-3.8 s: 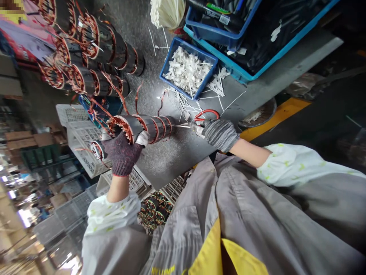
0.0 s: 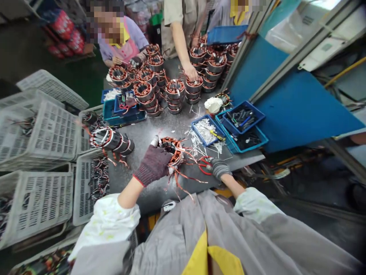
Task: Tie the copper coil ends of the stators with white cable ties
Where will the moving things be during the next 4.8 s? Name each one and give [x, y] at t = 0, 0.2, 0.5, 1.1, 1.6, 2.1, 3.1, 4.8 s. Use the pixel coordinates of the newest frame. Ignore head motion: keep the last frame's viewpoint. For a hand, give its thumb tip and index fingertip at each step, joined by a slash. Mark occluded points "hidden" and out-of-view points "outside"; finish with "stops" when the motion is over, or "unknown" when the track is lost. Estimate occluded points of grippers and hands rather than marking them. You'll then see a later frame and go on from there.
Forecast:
red-handled scissors: [202, 163] [204, 163] [209, 154] stops
copper-wound stator: [170, 154] [172, 153] [170, 153] [167, 154] [166, 154] [165, 156] [164, 156] [174, 146]
dark blue bin with black sleeves and pens: [243, 117] [243, 117] [243, 117] [243, 117] [243, 117] [243, 117] [243, 117] [244, 134]
left hand: [170, 167]/[169, 163] [173, 165]/[170, 162] [176, 168]/[176, 158] [190, 186]/[193, 180] [164, 164]/[165, 157] [159, 146]/[160, 132] [160, 148]/[158, 138] [172, 138]/[170, 133]
right hand: [205, 165]/[206, 160] [206, 165]/[208, 161] [214, 154]/[214, 151] [182, 153]/[171, 152] [175, 154]/[174, 152] unknown

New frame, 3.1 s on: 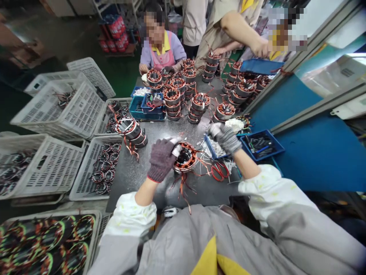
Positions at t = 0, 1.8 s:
copper-wound stator: [184, 157] [195, 151]
dark blue bin with black sleeves and pens: [262, 145] [260, 162]
left hand: [183, 148]/[183, 139] [195, 142]/[193, 138]
right hand: [211, 122]/[207, 130] [242, 134]/[248, 137]

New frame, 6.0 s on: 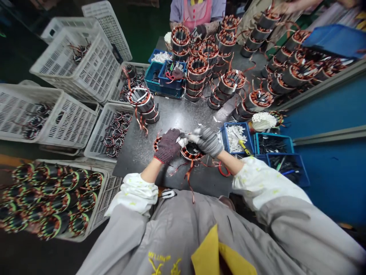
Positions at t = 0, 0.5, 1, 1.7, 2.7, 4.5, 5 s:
copper-wound stator: [192, 149] [197, 147] [190, 144] [164, 142] stops
left hand: [184, 140]/[183, 136] [193, 138]/[191, 134] [199, 156]/[193, 151] [193, 149]/[191, 141] [185, 137]/[187, 129] [195, 141]/[193, 139] [192, 156]/[186, 148]

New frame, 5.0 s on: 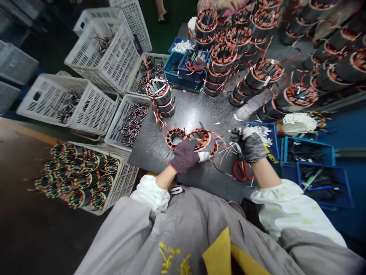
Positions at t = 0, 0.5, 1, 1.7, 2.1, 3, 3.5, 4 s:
copper-wound stator: [202, 144] [175, 129] [177, 121] [177, 121] [177, 121] [177, 121] [177, 121] hidden
left hand: [207, 153]/[201, 144] [177, 140]/[177, 133] [207, 159]/[211, 151] [198, 175]/[205, 173] [202, 150]/[204, 146] [206, 153]/[205, 150] [203, 151]/[202, 148] [206, 138]/[207, 137]

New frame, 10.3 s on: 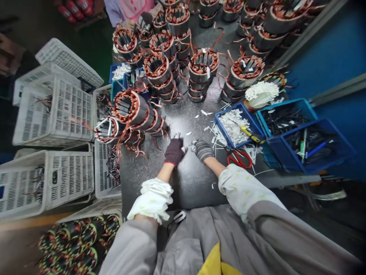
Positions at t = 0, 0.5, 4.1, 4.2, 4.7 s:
left hand: [186, 148]/[181, 134] [207, 123]/[207, 105] [192, 119]/[192, 110] [200, 116]/[201, 107] [204, 72]/[204, 58]
right hand: [191, 148]/[193, 144] [213, 150]/[211, 152] [228, 167]/[226, 158] stops

